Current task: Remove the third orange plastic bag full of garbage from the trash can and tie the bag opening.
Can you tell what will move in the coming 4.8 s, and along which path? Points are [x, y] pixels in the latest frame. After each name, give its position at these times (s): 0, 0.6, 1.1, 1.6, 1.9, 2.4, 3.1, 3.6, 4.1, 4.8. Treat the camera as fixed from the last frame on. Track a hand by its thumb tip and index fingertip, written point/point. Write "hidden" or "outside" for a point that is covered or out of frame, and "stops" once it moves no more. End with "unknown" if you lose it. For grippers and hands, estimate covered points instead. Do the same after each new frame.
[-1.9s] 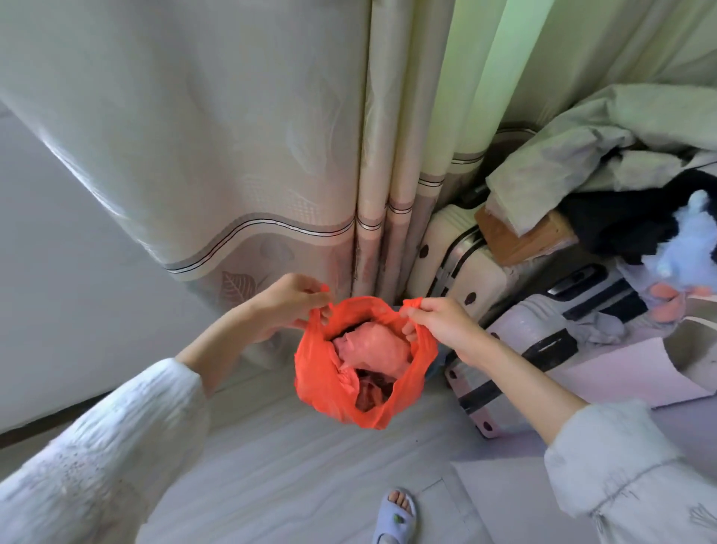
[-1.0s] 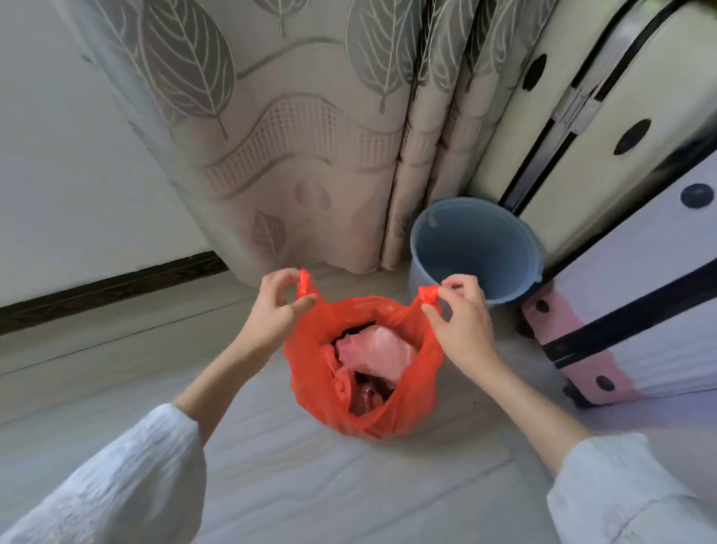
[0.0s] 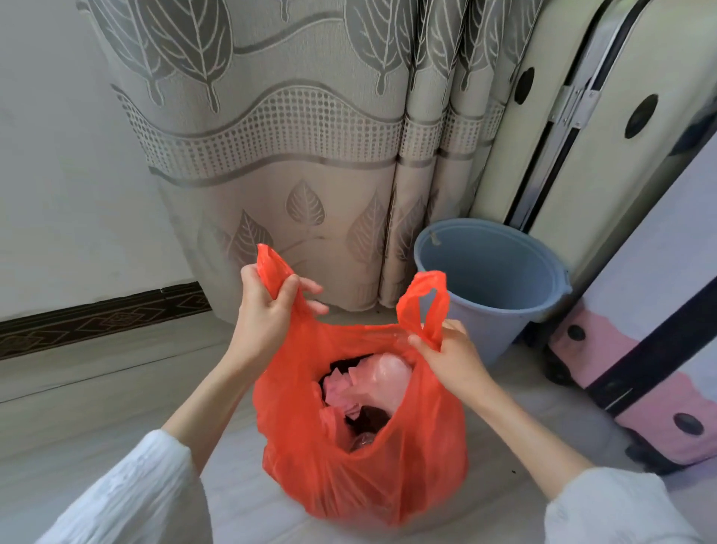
orange plastic garbage bag: [362, 424] [346, 421] [363, 435] [350, 455] [352, 456] [351, 482] [348, 481] [350, 479] [351, 473] [344, 478]
left hand: [295, 272]/[281, 277] [253, 370]/[243, 330] [298, 314]/[318, 337] [295, 361]/[304, 359] [283, 348]/[289, 368] [329, 371]/[335, 395] [329, 388]/[324, 401] [345, 412]/[332, 424] [309, 335]/[316, 312] [237, 402]/[239, 381]
right hand: [405, 336]/[409, 336] [439, 308]/[412, 326] [450, 319]/[416, 340] [408, 349]/[398, 349] [394, 349]/[398, 361] [387, 389]/[386, 392] [367, 360]/[379, 399] [372, 363]/[367, 387] [393, 338]/[376, 357] [487, 393]/[487, 402]

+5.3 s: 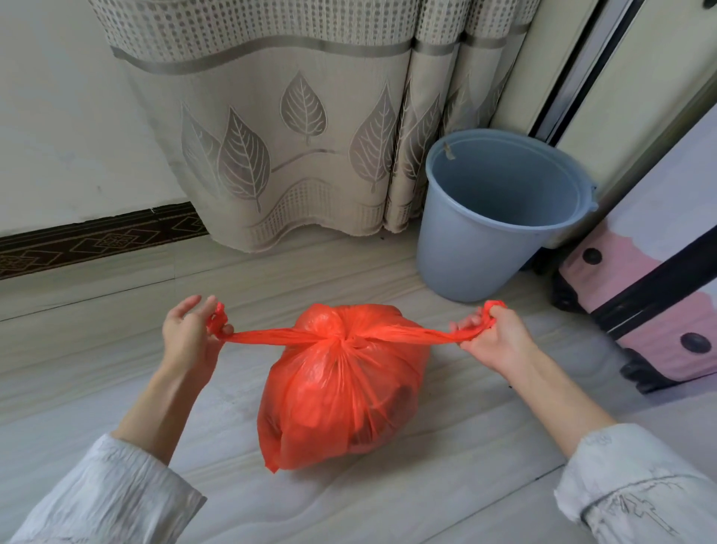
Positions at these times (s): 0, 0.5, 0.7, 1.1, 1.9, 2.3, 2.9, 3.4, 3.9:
orange plastic garbage bag: [342, 384] [339, 386] [339, 388] [340, 380] [357, 402] [352, 418] [369, 400] [372, 401] [367, 400]
left hand: [218, 303]/[199, 294] [228, 308]/[189, 327] [247, 319]/[266, 336] [270, 288]/[280, 314] [337, 288]/[343, 305] [345, 315]/[332, 290] [376, 338]/[352, 367] [380, 357]/[376, 395] [375, 359]/[377, 349]
right hand: [481, 308]/[483, 309] [450, 312]/[430, 306] [398, 320]/[400, 335] [423, 286]/[418, 309] [362, 324]/[356, 345] [339, 344]/[340, 362] [387, 309]/[389, 346] [381, 338]/[381, 351] [370, 361]/[364, 361]

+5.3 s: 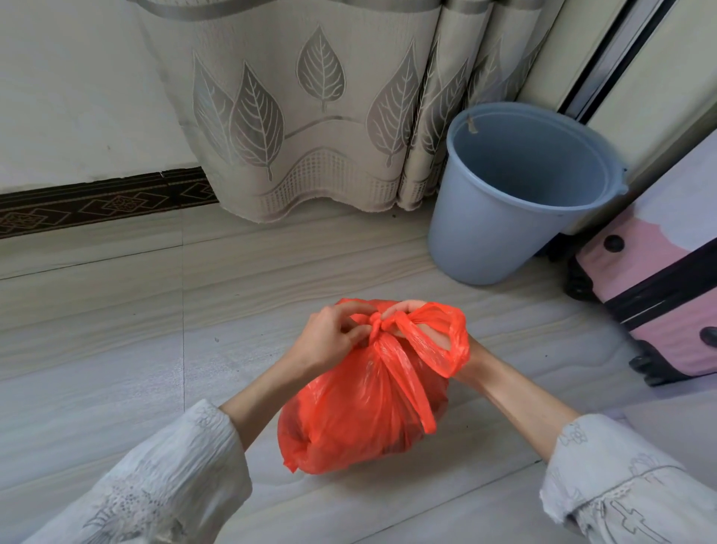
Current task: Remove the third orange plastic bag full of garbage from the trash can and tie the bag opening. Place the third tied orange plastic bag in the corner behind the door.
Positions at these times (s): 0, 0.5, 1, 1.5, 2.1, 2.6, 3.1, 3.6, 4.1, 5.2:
orange plastic garbage bag: [364, 390] [369, 387] [433, 369] [439, 358] hidden hidden hidden hidden hidden hidden
left hand: [369, 330]/[379, 315] [387, 328]/[382, 333] [415, 345]/[408, 349] [396, 347]/[391, 354] unknown
right hand: [397, 328]/[388, 326] [400, 304]/[400, 301] [436, 289]/[439, 291] [498, 319]/[501, 314] unknown

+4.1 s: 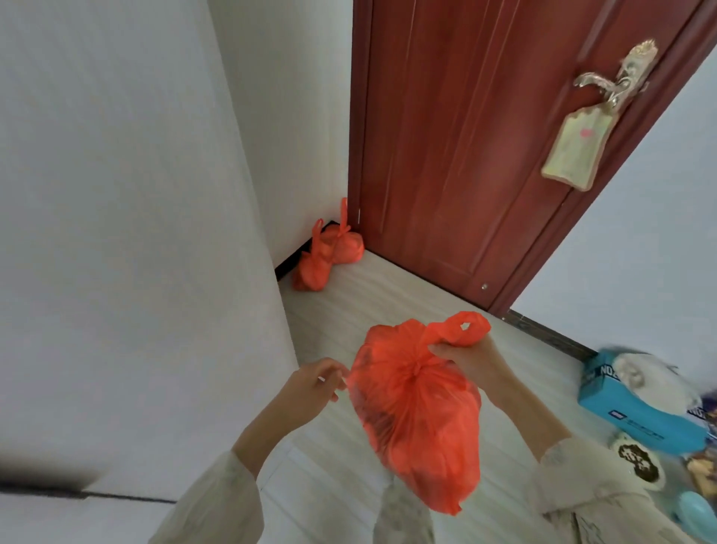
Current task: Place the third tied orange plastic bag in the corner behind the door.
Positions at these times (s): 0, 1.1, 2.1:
orange plastic garbage bag: [418, 406] [330, 205] [273, 279]
left hand: [336, 368]/[350, 377] [302, 216]/[311, 207] [271, 291]/[275, 283]
right hand: [428, 349]/[431, 339] [333, 197]/[335, 197] [274, 267]/[275, 273]

